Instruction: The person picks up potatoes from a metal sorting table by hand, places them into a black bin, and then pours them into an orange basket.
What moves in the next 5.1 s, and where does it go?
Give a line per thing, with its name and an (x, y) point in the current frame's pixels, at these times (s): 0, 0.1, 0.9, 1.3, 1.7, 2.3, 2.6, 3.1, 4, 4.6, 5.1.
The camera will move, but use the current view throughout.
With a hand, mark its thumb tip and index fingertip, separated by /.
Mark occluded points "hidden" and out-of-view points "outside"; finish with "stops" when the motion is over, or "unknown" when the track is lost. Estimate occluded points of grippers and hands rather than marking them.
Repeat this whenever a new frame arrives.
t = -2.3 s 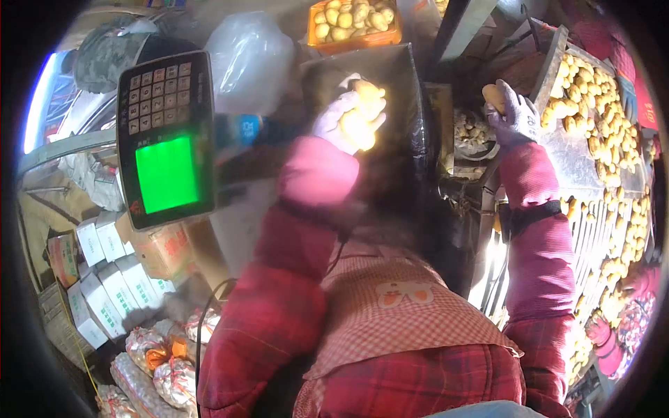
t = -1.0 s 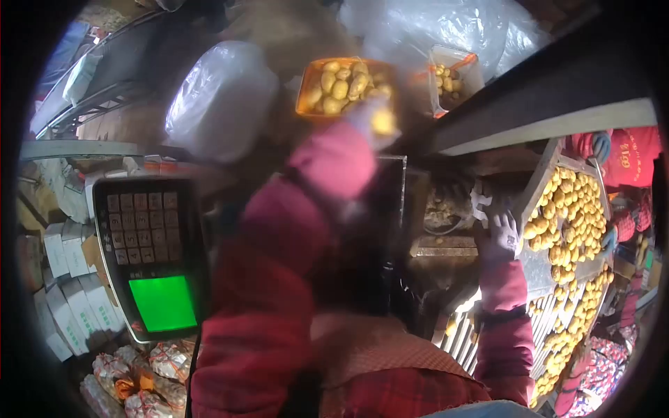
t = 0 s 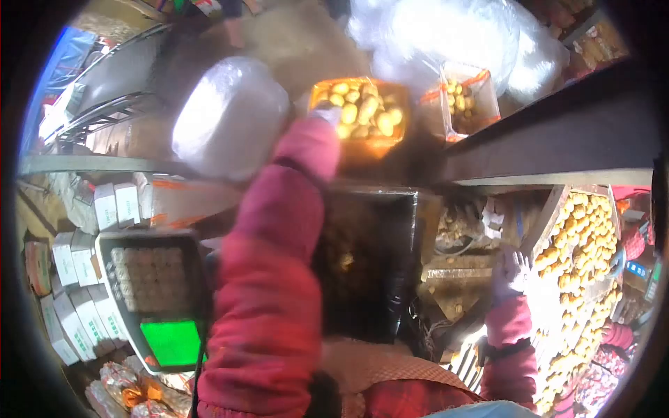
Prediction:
left hand: (338, 112)/(340, 108) (354, 111)/(356, 104) (474, 355)/(489, 335) (477, 357)/(483, 342) stops
right hand: (501, 260)/(504, 249) (501, 257)/(502, 247) (537, 368)/(543, 364) (500, 394)/(509, 394) (503, 386)/(511, 387) stops

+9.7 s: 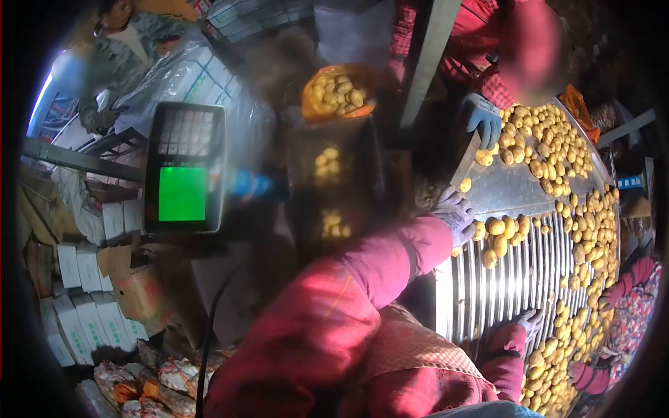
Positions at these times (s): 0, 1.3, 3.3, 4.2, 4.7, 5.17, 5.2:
left hand: (471, 230)/(467, 216) (466, 273)/(468, 259) (468, 272)/(472, 255) (470, 270)/(475, 255) (467, 261)/(475, 243) (472, 288)/(474, 267) (471, 287)/(474, 266)
right hand: (533, 309)/(542, 310) (537, 352)/(544, 347) (510, 415)/(512, 414) outside outside (503, 408)/(511, 406) (503, 407)/(511, 405)

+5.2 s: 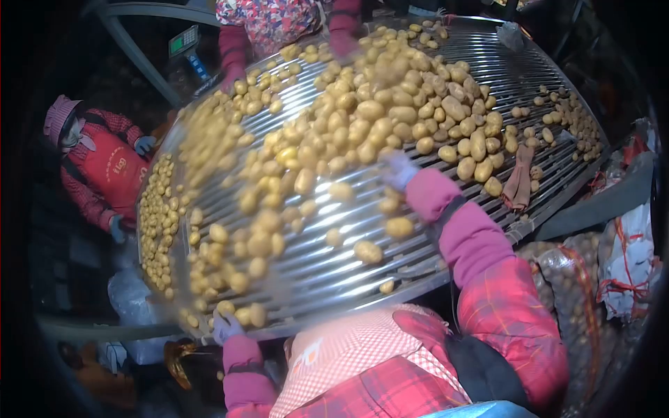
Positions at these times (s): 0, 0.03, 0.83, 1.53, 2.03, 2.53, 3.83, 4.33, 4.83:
tied reddish cloth bundle: (520, 178) (520, 178) (515, 177) (330, 79) (290, 123) (255, 206) (324, 152) (319, 178) (230, 224)
right hand: (381, 174)/(379, 160) (377, 177)/(374, 163) (518, 158)/(524, 150) (348, 83)/(348, 74) (308, 133)/(308, 130) (279, 196)/(271, 186) (331, 167)/(328, 159) (331, 196)/(323, 180) (241, 233)/(238, 223)

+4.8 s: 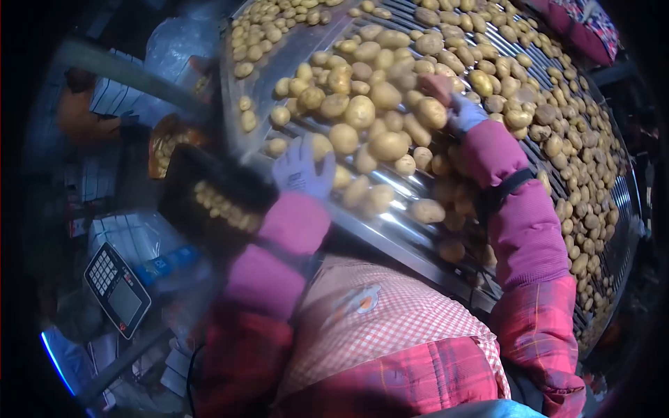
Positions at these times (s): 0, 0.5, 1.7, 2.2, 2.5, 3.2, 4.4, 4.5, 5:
tied reddish cloth bundle: (439, 90) (540, 188) (525, 237) (523, 253) (521, 262) (516, 284) stops
left hand: (329, 157)/(310, 135) (331, 160)/(318, 132) (386, 203)/(394, 170) (386, 201)/(396, 167) (389, 201)/(394, 168) (385, 199)/(394, 167) stops
right hand: (443, 113)/(443, 99) (533, 217)/(547, 191) (535, 258)/(540, 236) (533, 119)/(541, 109) (511, 141)/(510, 118) (540, 174)/(544, 167) (532, 184)/(527, 174) (536, 182)/(532, 173) (570, 317)/(575, 316)

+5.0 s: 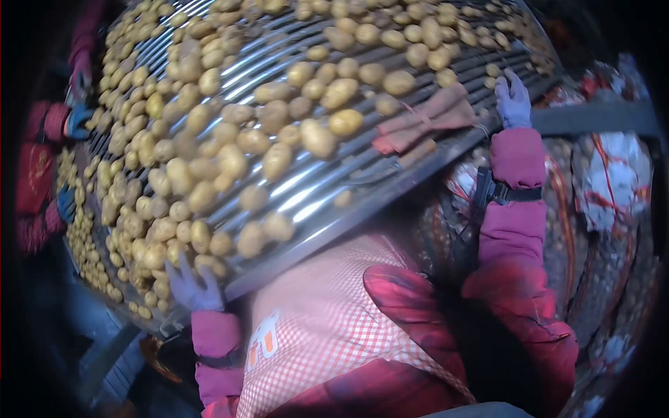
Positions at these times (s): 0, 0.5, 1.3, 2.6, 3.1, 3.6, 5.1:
wooden-handled metal scraper: (395, 164) (395, 164) (339, 189) (277, 25) (263, 35) (261, 29) (310, 12)
right hand: (490, 79)/(495, 71) (418, 149)/(421, 135) (364, 172)/(360, 165) (305, 37)/(300, 27) (305, 53)/(294, 37) (295, 47)/(285, 32) outside

